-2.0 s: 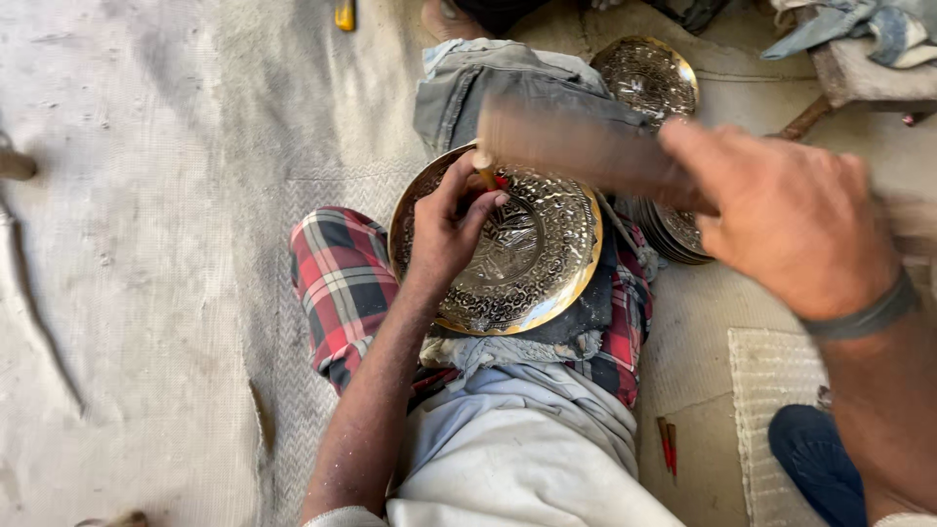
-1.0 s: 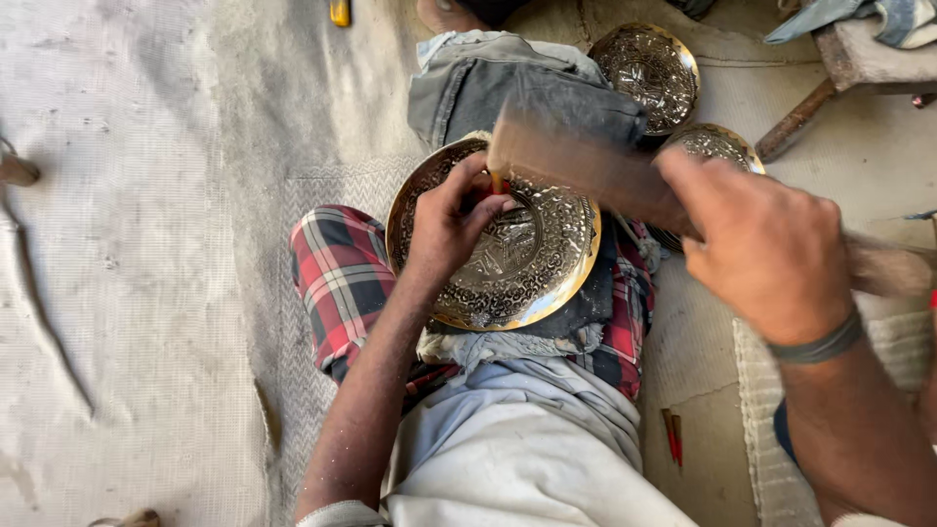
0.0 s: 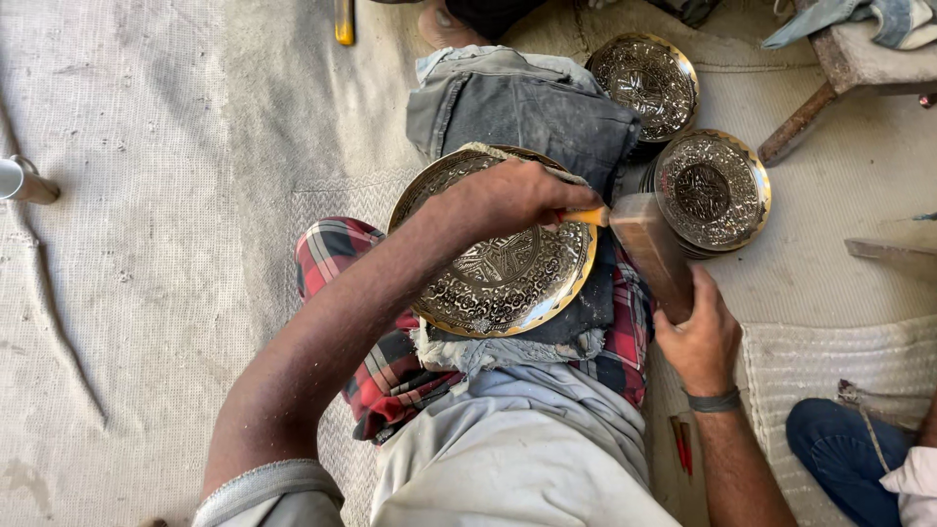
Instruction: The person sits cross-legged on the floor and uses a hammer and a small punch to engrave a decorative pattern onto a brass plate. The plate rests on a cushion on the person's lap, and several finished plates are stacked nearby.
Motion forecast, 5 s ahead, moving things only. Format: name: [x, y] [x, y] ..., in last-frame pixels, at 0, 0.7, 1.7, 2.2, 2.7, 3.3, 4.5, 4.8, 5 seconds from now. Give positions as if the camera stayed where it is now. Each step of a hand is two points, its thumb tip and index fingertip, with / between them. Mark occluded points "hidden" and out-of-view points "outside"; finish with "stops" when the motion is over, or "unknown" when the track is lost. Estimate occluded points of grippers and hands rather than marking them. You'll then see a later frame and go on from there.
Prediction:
wooden mallet bar: [662, 268] [693, 271] [655, 262] [708, 266] [639, 252] [627, 158] [684, 220] [722, 224] [721, 232]
yellow and red punch: [577, 215] [573, 220] [565, 214] [556, 212] [547, 209] [365, 151] [565, 184] [569, 188] [571, 190]
left hand: [568, 219]/[601, 200] [561, 228]/[603, 208] [550, 224]/[588, 198] [543, 230]/[577, 199] [533, 218]/[565, 193] [379, 146]/[342, 120] [558, 204]/[572, 164] [559, 212]/[577, 169] [561, 213]/[582, 171]
right hand: [658, 310]/[691, 269] [652, 304]/[685, 278] [646, 308]/[674, 268] [651, 295]/[686, 263] [645, 300]/[664, 255] [592, 229]/[622, 182] [695, 271]/[719, 213] [677, 271]/[710, 230] [678, 273]/[710, 232]

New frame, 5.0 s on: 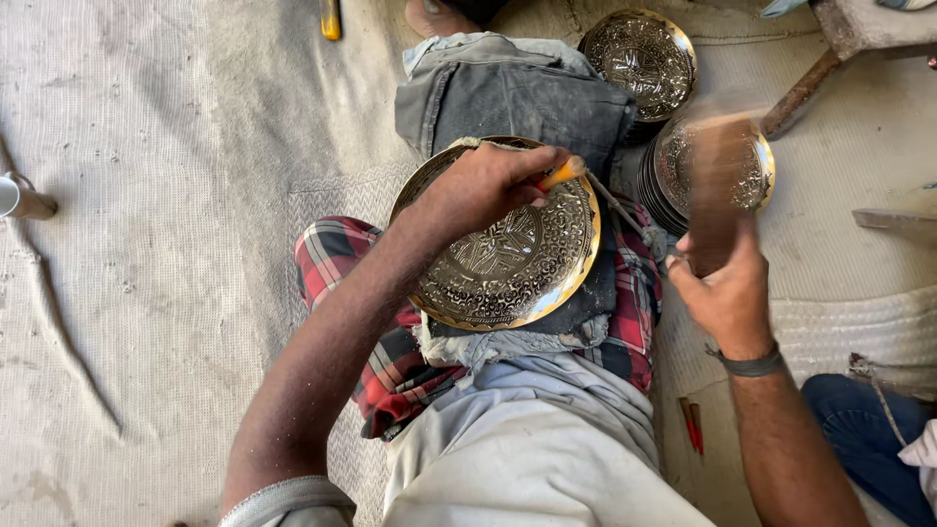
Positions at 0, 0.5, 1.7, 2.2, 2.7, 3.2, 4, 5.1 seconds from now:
wooden mallet bar: [717, 208] [669, 211] [649, 228] [686, 219] [689, 213] [632, 219] [586, 217] [667, 155]
yellow and red punch: [556, 176] [558, 181] [547, 192] [536, 194] [531, 198] [520, 199] [358, 140] [508, 186]
left hand: [548, 200]/[567, 155] [545, 204]/[567, 160] [534, 209]/[567, 168] [529, 210]/[559, 174] [522, 218]/[546, 182] [510, 219]/[529, 176] [371, 141]/[337, 120] [517, 207]/[504, 157]
right hand: [675, 253]/[706, 208] [663, 263]/[695, 213] [659, 275]/[678, 227] [647, 261]/[677, 223] [647, 253]/[676, 219] [656, 269]/[668, 212] [581, 252]/[612, 208] [653, 205]/[685, 133]

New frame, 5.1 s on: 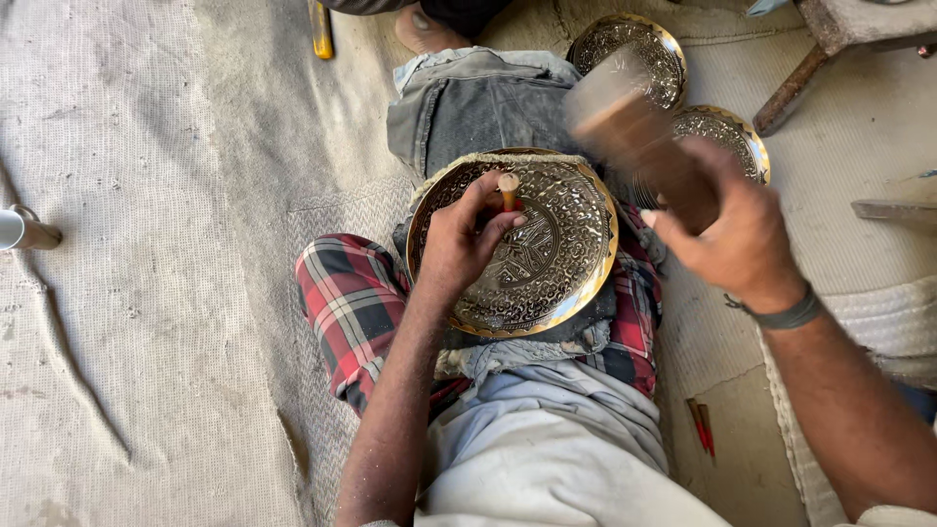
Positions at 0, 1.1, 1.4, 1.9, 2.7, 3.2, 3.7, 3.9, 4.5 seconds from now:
wooden mallet bar: [666, 164] [650, 171] [655, 150] [672, 184] [685, 190] [680, 196] [661, 188] [656, 150] [656, 147]
right hand: [654, 213]/[684, 142] [680, 213]/[669, 133] [674, 205]/[690, 126] [683, 210]/[665, 140] [690, 215]/[668, 144] [686, 233]/[689, 148] [665, 217]/[658, 140] [667, 203]/[683, 113] [665, 207]/[679, 126]

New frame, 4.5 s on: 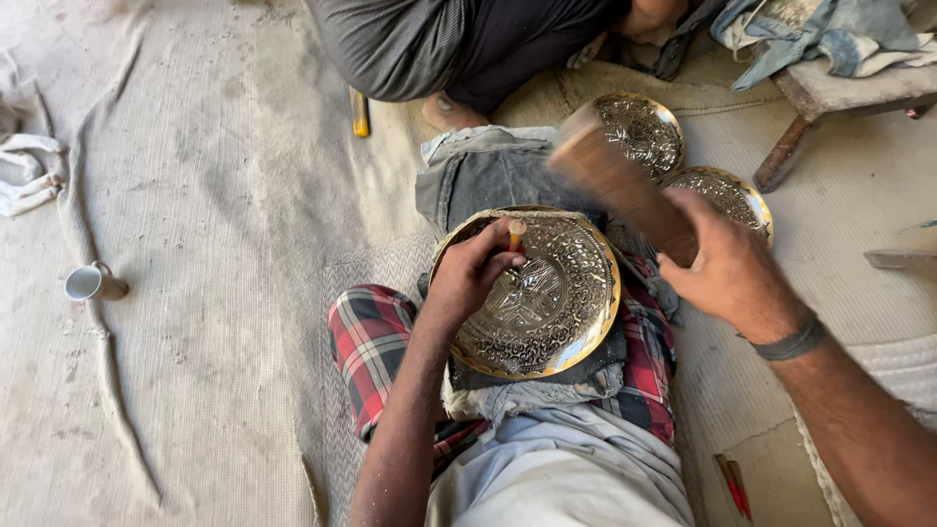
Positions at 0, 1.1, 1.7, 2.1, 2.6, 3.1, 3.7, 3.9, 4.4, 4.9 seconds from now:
wooden mallet bar: [647, 208] [714, 167] [633, 219] [706, 172] [687, 188] [650, 248] [661, 209] [682, 205] [692, 199] [696, 207]
yellow and red punch: [515, 243] [508, 234] [504, 230] [510, 230] [507, 231] [512, 230] [517, 225] stops
right hand: [660, 259]/[665, 190] [656, 228]/[679, 190] [658, 255]/[645, 189] [653, 237]/[683, 197] [647, 253]/[667, 205] [669, 277]/[660, 214] [661, 250]/[677, 196] [649, 258]/[663, 222] [649, 251]/[668, 227] [648, 260]/[665, 239]

